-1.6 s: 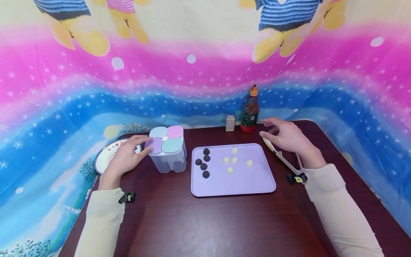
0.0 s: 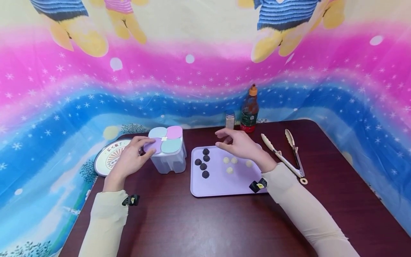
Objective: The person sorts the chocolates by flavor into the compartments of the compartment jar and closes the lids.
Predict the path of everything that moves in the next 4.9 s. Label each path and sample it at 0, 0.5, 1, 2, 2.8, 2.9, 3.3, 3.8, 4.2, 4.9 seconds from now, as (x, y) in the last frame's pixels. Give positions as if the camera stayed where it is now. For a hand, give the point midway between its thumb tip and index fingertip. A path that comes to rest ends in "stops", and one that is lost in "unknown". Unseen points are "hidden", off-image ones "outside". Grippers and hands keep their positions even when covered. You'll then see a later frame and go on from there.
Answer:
left hand: (156, 146) (156, 146) (157, 146) (157, 146) (157, 146) (158, 146) (157, 146) (158, 146) (165, 148) (165, 144)
right hand: (218, 140) (209, 142) (198, 143) (180, 147) (179, 148) (179, 148) (178, 148) (178, 146) (179, 145) (188, 141)

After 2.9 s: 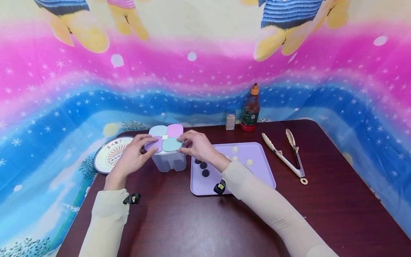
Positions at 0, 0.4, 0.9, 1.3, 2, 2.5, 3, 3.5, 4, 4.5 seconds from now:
mint green jar lid: (171, 144) (172, 144) (171, 143) (171, 143) (171, 137) (169, 134) stops
right hand: (180, 147) (179, 146) (179, 145) (180, 144) (189, 140) (205, 136) (222, 135) (241, 135) (261, 137) (275, 142)

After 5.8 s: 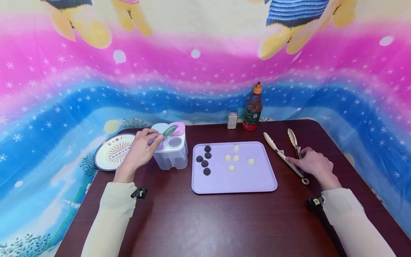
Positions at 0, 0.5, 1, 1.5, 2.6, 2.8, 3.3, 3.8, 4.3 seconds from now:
cream-tipped metal tongs: (290, 156) (289, 155) (291, 152) (292, 152) (294, 149) (291, 148) (282, 146) (266, 148) (253, 156)
right hand: (298, 157) (298, 162) (301, 156) (301, 156) (301, 151) (299, 150) (287, 150) (270, 153) (259, 160)

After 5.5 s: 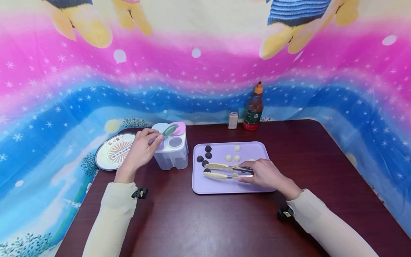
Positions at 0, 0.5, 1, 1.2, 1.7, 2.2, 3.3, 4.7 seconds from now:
cream-tipped metal tongs: (234, 173) (233, 172) (232, 168) (230, 163) (220, 154) (210, 146) (205, 145) (230, 155)
dark chocolate: (207, 171) (207, 170) (206, 162) (204, 155) (195, 145) (182, 136) hidden hidden
right hand: (241, 175) (240, 175) (241, 170) (239, 166) (230, 157) (218, 150) (213, 149) (237, 158)

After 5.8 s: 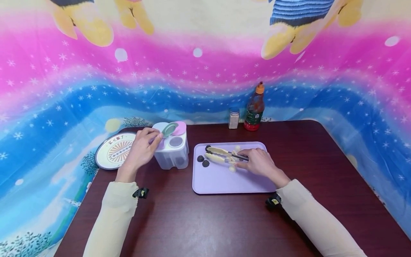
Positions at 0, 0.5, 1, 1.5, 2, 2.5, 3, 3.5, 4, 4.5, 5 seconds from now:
cream-tipped metal tongs: (232, 158) (229, 153) (223, 147) (213, 144) (205, 143) (203, 144) (213, 143) (223, 147) (227, 151) (229, 153) (229, 155)
dark chocolate: (209, 153) (205, 145) (197, 138) (186, 134) (178, 135) hidden hidden hidden hidden hidden hidden
right hand: (238, 160) (236, 156) (231, 151) (221, 147) (213, 146) (211, 147) (220, 146) (229, 149) (233, 152) (235, 154) (235, 155)

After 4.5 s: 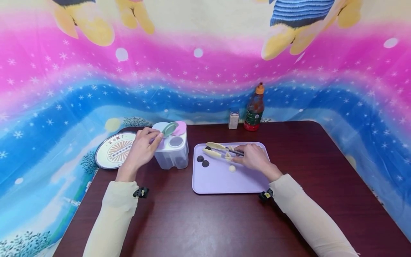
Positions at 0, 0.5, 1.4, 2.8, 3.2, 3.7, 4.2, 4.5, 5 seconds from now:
cream-tipped metal tongs: (229, 153) (228, 155) (225, 149) (204, 143) (205, 143) (214, 144) (223, 152) (225, 157) (228, 163)
dark chocolate: (209, 148) (208, 149) (202, 140) (178, 135) hidden hidden hidden hidden hidden
right hand: (235, 154) (235, 155) (233, 151) (213, 146) (212, 147) (222, 146) (230, 154) (232, 159) (235, 165)

